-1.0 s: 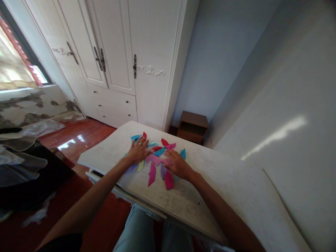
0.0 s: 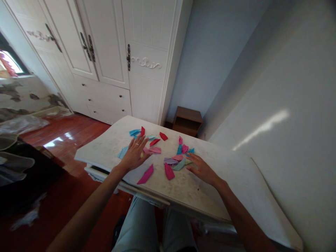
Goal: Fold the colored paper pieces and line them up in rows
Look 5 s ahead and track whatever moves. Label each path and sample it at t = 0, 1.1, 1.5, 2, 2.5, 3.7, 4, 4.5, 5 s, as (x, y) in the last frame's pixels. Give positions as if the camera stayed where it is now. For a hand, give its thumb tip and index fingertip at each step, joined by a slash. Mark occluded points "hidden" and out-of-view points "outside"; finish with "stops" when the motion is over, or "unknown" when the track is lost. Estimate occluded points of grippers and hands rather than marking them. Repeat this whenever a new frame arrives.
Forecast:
deep pink paper crane: (185, 148) (185, 148) (185, 148) (185, 148) (185, 148) (166, 147) (138, 156) (131, 162) (131, 162)
blue paper boat: (180, 150) (180, 150) (180, 150) (180, 150) (180, 150) (180, 150) (180, 150) (176, 148) (171, 147)
pale teal paper crane: (123, 153) (103, 152) stops
left hand: (151, 153)/(148, 139) (131, 155)/(130, 148) (146, 161)/(148, 153) (187, 185)/(184, 189) (201, 185)/(197, 187) (202, 187)/(200, 188) (200, 183)/(202, 181) (202, 188)/(199, 188) (202, 186)/(197, 187)
right hand: (187, 168)/(184, 158) (190, 167)/(188, 159) (192, 167)/(188, 161) (196, 166)/(192, 163) (208, 173)/(211, 185) (168, 148)/(164, 147) (142, 157)/(141, 157) (175, 150)/(172, 147) (173, 146)/(170, 145)

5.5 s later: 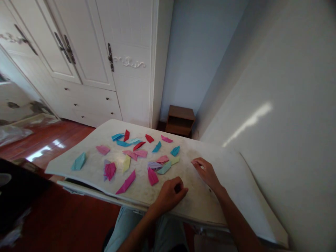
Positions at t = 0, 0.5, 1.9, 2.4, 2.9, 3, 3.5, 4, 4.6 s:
mint paper boat: (164, 168) (164, 168) (164, 168) (177, 178) (188, 187) (189, 188) (192, 186) (213, 173) (235, 156)
left hand: (187, 190)/(181, 192) (187, 187)/(181, 191) (173, 177)/(173, 178) (176, 181)/(176, 176) (187, 192)/(186, 183) (189, 193)/(186, 180) (183, 182)/(182, 183) (179, 179)/(178, 183) (180, 179)/(178, 183)
right hand: (193, 162)/(192, 165) (205, 179)/(208, 189) (204, 183)/(206, 191) (204, 183)/(205, 190) (194, 189)/(191, 185) (195, 187)/(192, 190) (199, 187)/(195, 190) (220, 177)/(218, 179) (239, 156)/(238, 157)

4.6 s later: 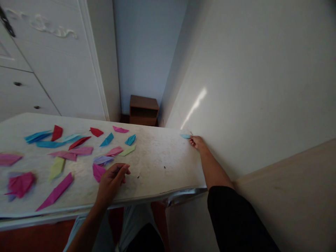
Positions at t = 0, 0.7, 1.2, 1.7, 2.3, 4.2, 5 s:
lavender paper crane: (103, 160) (103, 160) (103, 160) (103, 160) (103, 160) (193, 148) (196, 154)
left hand: (129, 166)/(128, 171) (130, 167)/(129, 171) (130, 167)/(129, 172) (128, 168)/(128, 172) (90, 162)/(94, 156) (195, 151)/(191, 152) (195, 155)/(192, 158)
right hand: (189, 135)/(189, 136) (186, 139)/(184, 136) (184, 136)/(184, 134) (174, 145)/(171, 144) (166, 151)/(165, 152) (166, 164)/(164, 166) (164, 165)/(162, 165)

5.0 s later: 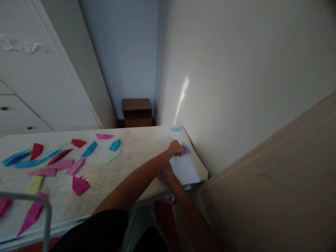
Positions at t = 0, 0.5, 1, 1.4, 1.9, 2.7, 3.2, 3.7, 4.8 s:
light green paper boat: (111, 157) (111, 157) (111, 157) (111, 157) (111, 157) (110, 167) (102, 165) (148, 138) hidden
left hand: (186, 150)/(183, 153) (171, 147)/(171, 151) (108, 180)/(110, 185) (99, 185)/(103, 189) (99, 185)/(104, 190) (98, 184)/(103, 188) (95, 182)/(101, 186) stops
right hand: (153, 166)/(151, 166) (154, 166)/(152, 167) (148, 164)/(147, 164) (122, 158)/(119, 155) (121, 154)/(121, 154) (115, 160)/(120, 157) (108, 156)/(116, 151) (152, 132)/(153, 134) unknown

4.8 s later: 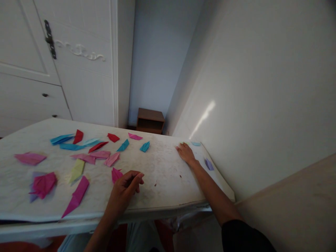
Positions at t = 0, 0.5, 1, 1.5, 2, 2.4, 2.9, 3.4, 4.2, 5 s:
blue paper crane: (145, 147) (145, 147) (145, 147) (145, 147) (148, 146) (150, 144) (169, 147) (181, 147) (200, 163) (205, 165)
left hand: (144, 175)/(143, 181) (142, 173)/(142, 180) (142, 173)/(141, 181) (143, 165)/(143, 170) (146, 150)/(144, 145) (150, 150)/(149, 147) (173, 147)/(170, 150) (185, 149)/(179, 151) (201, 161)/(197, 163) (206, 168)/(208, 162)

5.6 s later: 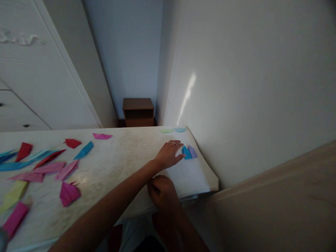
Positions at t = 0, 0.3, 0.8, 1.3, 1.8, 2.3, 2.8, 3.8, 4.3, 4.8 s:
bright pink paper boat: (102, 137) (102, 137) (102, 137) (102, 137) (98, 140) (107, 149) (149, 137) (148, 133) stops
left hand: (184, 155)/(184, 145) (150, 168)/(153, 166) (104, 200)/(110, 202) (93, 204)/(94, 208) (90, 202)/(95, 204) (92, 200)/(96, 203) (95, 197)/(100, 200) (95, 195)/(100, 199) stops
right hand: (150, 184)/(148, 190) (149, 185)/(144, 185) (121, 183)/(123, 180) (109, 143)/(111, 136) (104, 142)/(107, 142) (112, 147)/(120, 144) (153, 135)/(155, 135) (137, 138)/(145, 133) (137, 138)/(144, 132) (135, 139)/(141, 130)

